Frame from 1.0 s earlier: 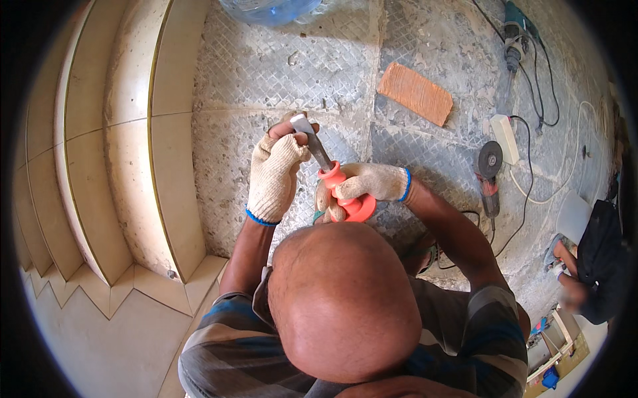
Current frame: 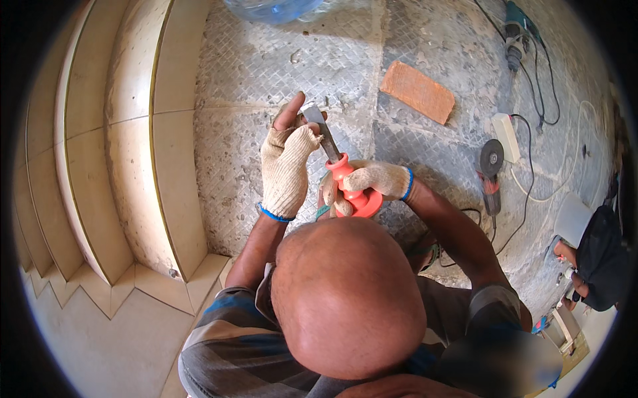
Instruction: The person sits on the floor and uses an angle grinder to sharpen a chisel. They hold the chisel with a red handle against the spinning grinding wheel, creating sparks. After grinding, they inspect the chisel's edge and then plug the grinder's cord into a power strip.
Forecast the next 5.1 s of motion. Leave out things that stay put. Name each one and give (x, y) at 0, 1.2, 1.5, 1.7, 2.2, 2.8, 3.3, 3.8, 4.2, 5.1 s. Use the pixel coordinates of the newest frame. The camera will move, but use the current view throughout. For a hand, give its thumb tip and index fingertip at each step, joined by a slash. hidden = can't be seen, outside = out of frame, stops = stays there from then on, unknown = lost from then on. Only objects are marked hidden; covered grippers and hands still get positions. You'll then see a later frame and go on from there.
chisel with red handle: (339, 167) (494, 172) (510, 153) (451, 148) (432, 143) (455, 164) stops
white power strip: (505, 137) (505, 137) (505, 137) (505, 137) (505, 137) (528, 139) (523, 152) (535, 163) (545, 165) (544, 177)
red plug with black cord: hidden (512, 120) (512, 120) (512, 120) (499, 108) (550, 140) (535, 151) (549, 164) (557, 173) (547, 179)
left hand: (309, 129)/(301, 102) (450, 109)/(456, 113) (484, 124)/(468, 115) (434, 146)/(417, 134) (413, 157)/(415, 134) (523, 135)/(532, 110) (520, 165)/(531, 142) (532, 178)/(546, 155) (536, 178)/(555, 160) (534, 194)/(558, 178)
right hand: (343, 186)/(328, 202) (437, 173)/(438, 173) (527, 143)/(529, 135) (517, 137)/(518, 127) (496, 109)/(498, 103) (548, 144)/(548, 136) (533, 155)/(531, 158) (549, 172)/(544, 173) (558, 183)/(553, 184) (552, 191)/(549, 192)

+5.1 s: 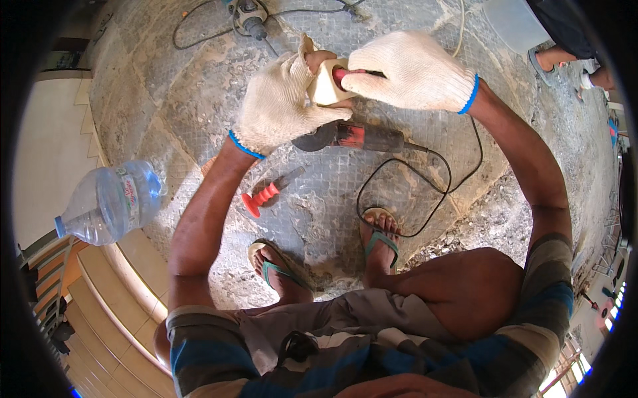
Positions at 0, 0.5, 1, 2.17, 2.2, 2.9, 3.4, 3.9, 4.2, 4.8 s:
chisel with red handle: (272, 189) (272, 189) (272, 189) (272, 189) (272, 189) (272, 189) (272, 191) (254, 218) (197, 259) (154, 264)
white power strip: (333, 83) (321, 80) (321, 91) (228, 114) (225, 108) (296, 47) stops
red plug with black cord: (341, 76) (328, 75) (334, 85) (470, 26) (468, 32) (388, 52) stops
left hand: (348, 111)/(339, 58) (325, 107)/(319, 53) (328, 126)/(327, 67) (279, 122)/(262, 76) (265, 112)/(246, 69) (278, 84)/(256, 56) (280, 198)/(267, 184) (265, 232)/(257, 214) (213, 258)/(219, 252) (161, 257)/(197, 246)
right hand: (347, 82)/(370, 75) (336, 89)/(354, 75) (340, 96)/(357, 86) (423, 44)/(424, 37) (445, 24)/(445, 17) (364, 151)/(359, 115) (356, 140)/(359, 113) (416, 178)/(425, 172) (393, 164)/(391, 159) (369, 154)/(366, 113)

